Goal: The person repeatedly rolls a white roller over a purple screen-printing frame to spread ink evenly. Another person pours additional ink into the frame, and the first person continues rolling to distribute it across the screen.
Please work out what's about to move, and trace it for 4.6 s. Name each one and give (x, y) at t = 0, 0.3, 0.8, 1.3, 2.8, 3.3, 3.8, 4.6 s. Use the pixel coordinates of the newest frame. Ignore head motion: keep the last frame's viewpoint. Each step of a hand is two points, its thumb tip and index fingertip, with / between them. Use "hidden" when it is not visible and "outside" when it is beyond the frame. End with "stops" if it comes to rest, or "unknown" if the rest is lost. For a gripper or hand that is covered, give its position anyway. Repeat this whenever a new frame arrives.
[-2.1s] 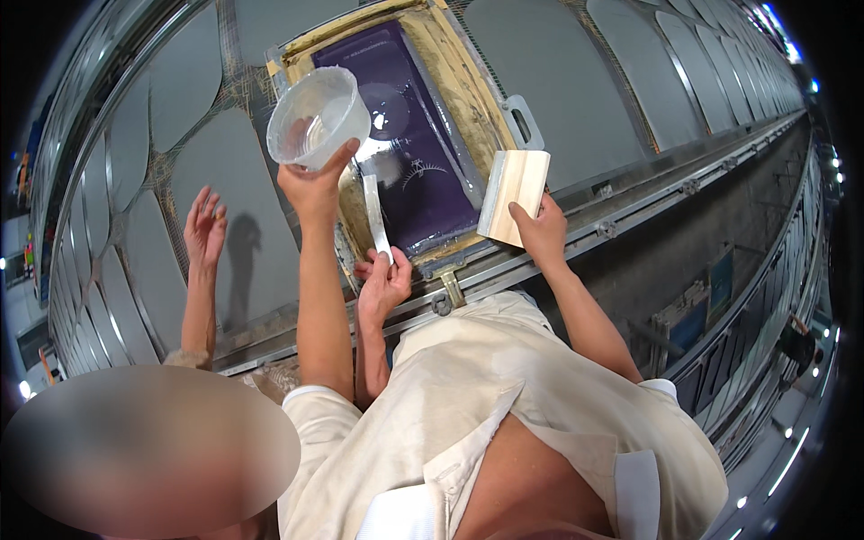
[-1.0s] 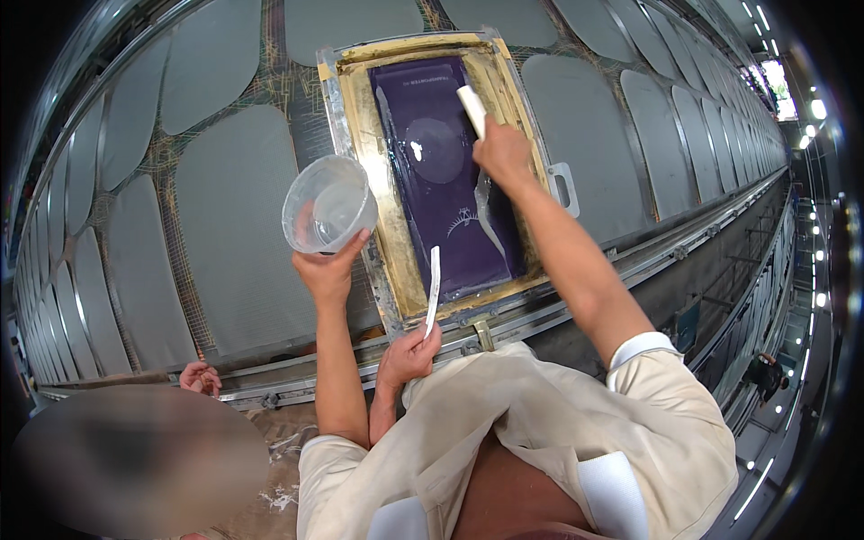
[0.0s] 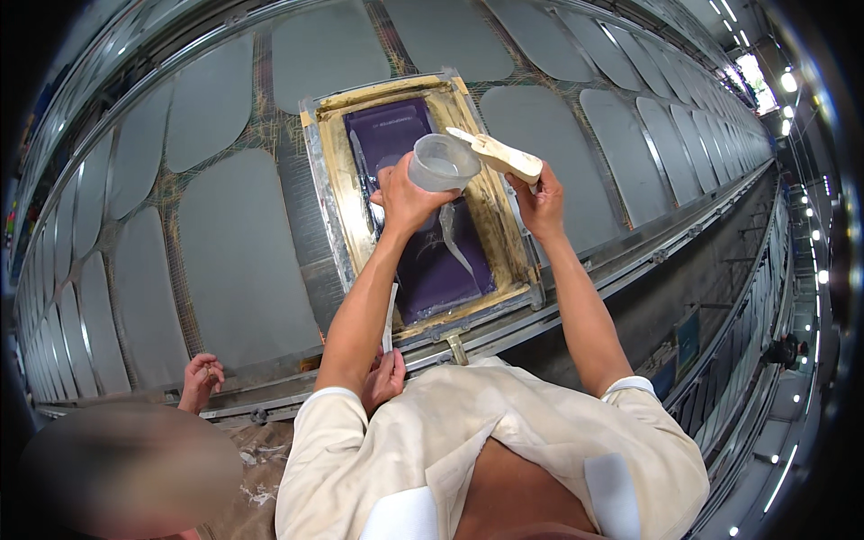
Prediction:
clear plastic ink tub: (443, 163) (418, 164) (346, 195) (341, 205) (350, 220) (365, 272) (356, 278) (353, 289)
pale wooden squeegee: (498, 157) (490, 165) (458, 114) (427, 150) (456, 190) (454, 219) (461, 273) (454, 277)
left hand: (456, 197)/(424, 157) (433, 199)/(393, 159) (367, 220)/(324, 192) (364, 229)/(322, 203) (391, 250)/(330, 216) (409, 291)/(346, 269) (400, 301)/(338, 275) (392, 309)/(335, 284)
right hand: (509, 174)/(515, 159) (513, 180)/(514, 166) (469, 136)/(475, 129) (447, 163)/(443, 154) (487, 175)/(465, 175) (486, 203)/(461, 202) (491, 278)/(477, 262) (457, 272)/(443, 265)

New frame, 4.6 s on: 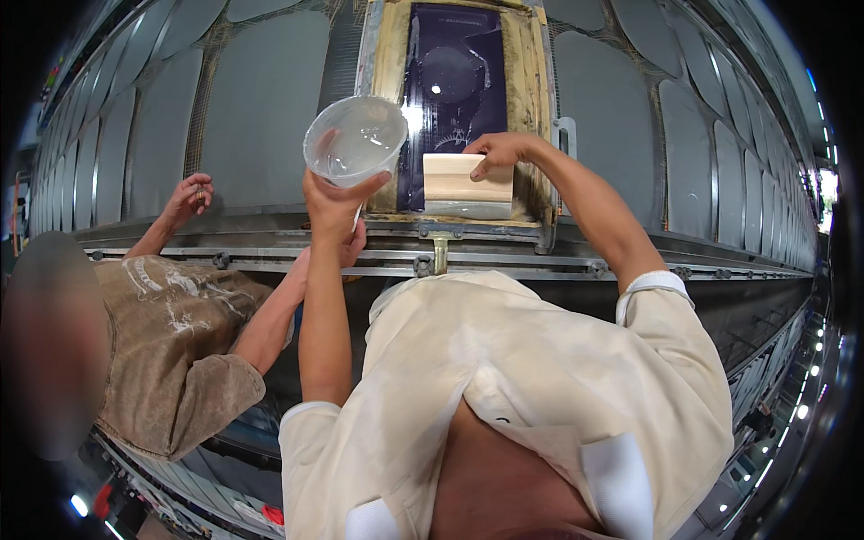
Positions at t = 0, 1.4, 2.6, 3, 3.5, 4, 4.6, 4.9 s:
clear plastic ink tub: (355, 142) (465, 112) (371, 150) (369, 144) (454, 116) (440, 105) (451, 117) (431, 103)
pale wooden squeegee: (468, 185) (571, 120) (494, 192) (486, 160) (560, 105) (534, 115) (574, 84) (580, 84)
left hand: (387, 175)/(341, 133) (491, 152)/(428, 105) (411, 185)/(352, 138) (407, 181)/(355, 130) (473, 161)/(421, 104) (463, 150)/(416, 91) (463, 153)/(420, 102) (462, 138)/(405, 91)
right hand: (473, 179)/(461, 170) (563, 139)/(581, 122) (502, 195)/(492, 176) (501, 157)/(488, 143) (554, 127)/(557, 104) (562, 124)/(555, 107) (563, 118)/(577, 90) (572, 114)/(587, 92)

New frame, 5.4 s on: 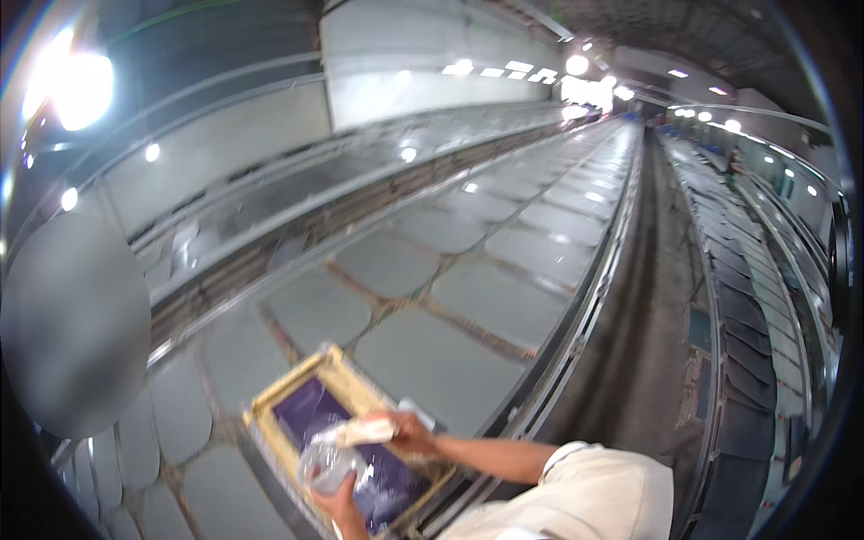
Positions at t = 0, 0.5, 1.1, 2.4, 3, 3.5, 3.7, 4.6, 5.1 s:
clear plastic ink tub: (331, 466) (320, 482) (333, 480) outside outside outside outside outside hidden
pale wooden squeegee: (362, 432) (366, 398) (361, 406) (397, 459) (396, 460) (390, 465) (393, 474) (299, 444) (328, 417)
left hand: (352, 471)/(313, 461) (354, 493)/(300, 486) (359, 486)/(306, 487) outside outside outside outside (306, 457)/(297, 462) (322, 428)/(313, 425)
right hand: (373, 437)/(363, 420) (381, 412)/(375, 397) (374, 410)/(361, 386) (414, 451)/(398, 443) (413, 450)/(397, 444) (408, 454)/(389, 452) (407, 460)/(388, 458) (411, 395)/(412, 388) (406, 397)/(414, 396)

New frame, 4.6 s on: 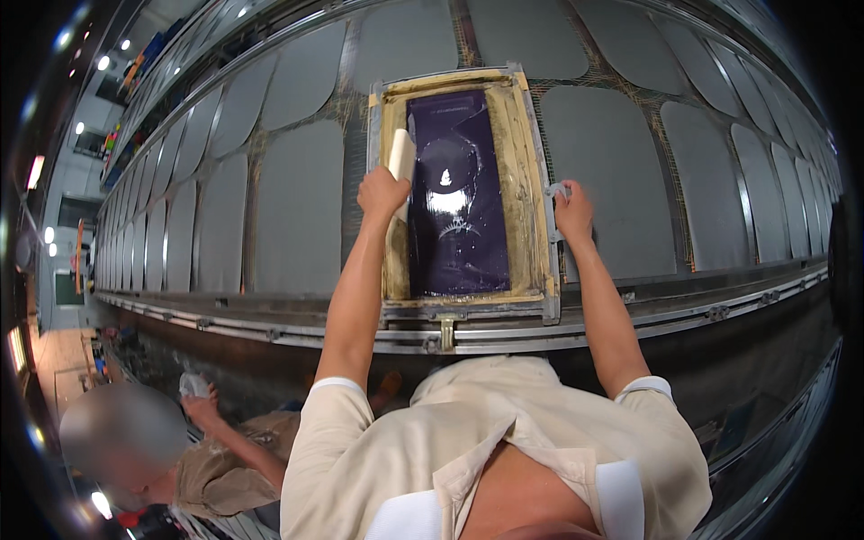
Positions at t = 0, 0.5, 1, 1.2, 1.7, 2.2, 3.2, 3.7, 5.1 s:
pale wooden squeegee: (401, 165) (454, 152) (448, 91) (444, 85) (456, 181) (462, 274) (454, 100) (446, 85) (446, 86)
left hand: (400, 184)/(387, 184) (439, 161)/(431, 152) (432, 100)/(429, 89) (434, 95)/(430, 85) (439, 192)/(440, 180) (432, 285)/(439, 270) (433, 110)/(434, 100) (437, 98)/(432, 86) (436, 98)/(431, 88)
right hand: (557, 190)/(563, 183) (552, 188)/(558, 192) (513, 120)/(521, 103) (461, 87)/(462, 73) (473, 185)/(474, 177) (496, 249)/(502, 227) (464, 106)/(462, 91) (461, 92)/(463, 85) (462, 95)/(463, 84)

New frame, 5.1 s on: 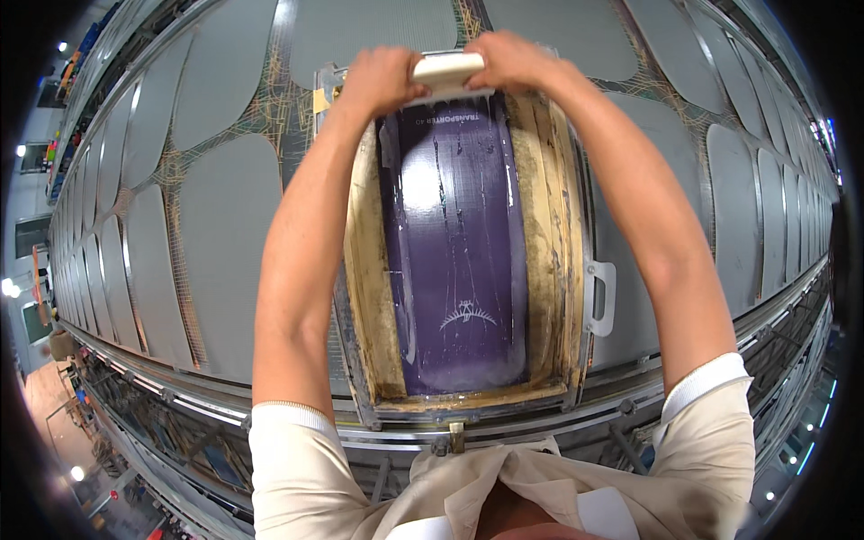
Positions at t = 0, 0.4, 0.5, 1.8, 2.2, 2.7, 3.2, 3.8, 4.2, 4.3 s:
pale wooden squeegee: (444, 73) (448, 89) (461, 147) (408, 379) (262, 371) (289, 398) (242, 178) (244, 148) (280, 362) (284, 371)
purple screen-printing frame: (455, 234) (455, 234) (455, 234) (378, 241) (254, 268) (258, 270) (253, 265) stops
left hand: (427, 93)/(418, 74) (430, 114)/(421, 91) (440, 169)/(431, 147) (373, 389)/(378, 375) (250, 381)/(244, 373) (270, 402)/(270, 392) (219, 197)/(220, 179) (229, 171)/(228, 155) (261, 363)/(261, 359) (265, 371)/(265, 367)
right hand: (469, 89)/(469, 71) (473, 106)/(473, 90) (484, 163)/(481, 141) (564, 238)/(562, 234) (361, 252)/(380, 244) (382, 251)/(397, 246) (304, 205)/(324, 175) (263, 153)/(266, 136) (306, 367)/(297, 355) (307, 375)/(299, 364)

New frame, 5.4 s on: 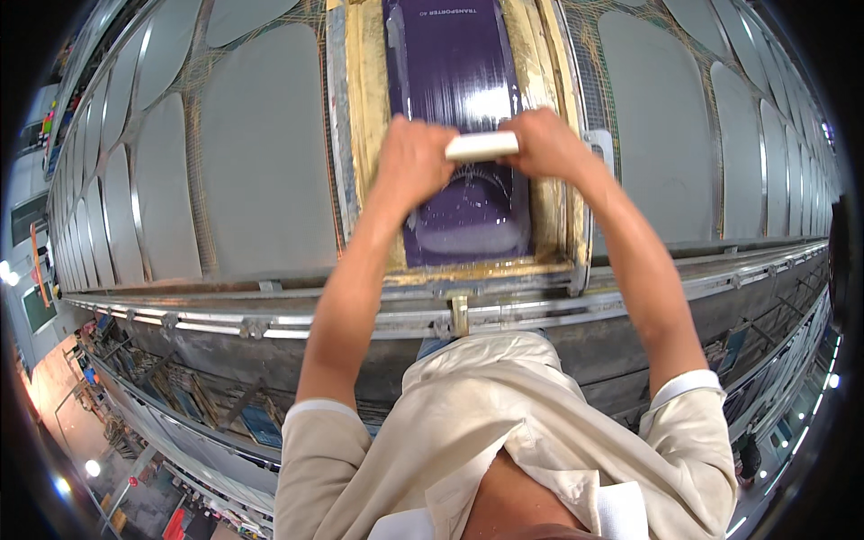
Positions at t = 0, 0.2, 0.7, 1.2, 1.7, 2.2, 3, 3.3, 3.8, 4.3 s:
pale wooden squeegee: (479, 147) (489, 228) (492, 240) (285, 270) (286, 257) (263, 43) (291, 255) (270, 134) (271, 40) (292, 250)
purple screen-printing frame: (458, 124) (458, 124) (456, 117) (262, 155) (269, 151) stops
left hand: (454, 160)/(454, 149) (456, 238)/(463, 229) (452, 251)/(459, 239) (264, 287)/(262, 272) (265, 273)/(267, 252) (242, 61)/(246, 48) (270, 264)/(270, 254) (251, 149)/(248, 139) (256, 59)/(255, 46) (275, 261)/(273, 248)
right hand: (506, 159)/(506, 144) (511, 238)/(510, 214) (603, 111)/(606, 120) (392, 115)/(403, 117) (393, 127)/(406, 129) (265, 42)/(276, 15) (320, 259)/(308, 243) (293, 138)/(294, 125) (290, 44)/(297, 32) (300, 248)/(304, 225)

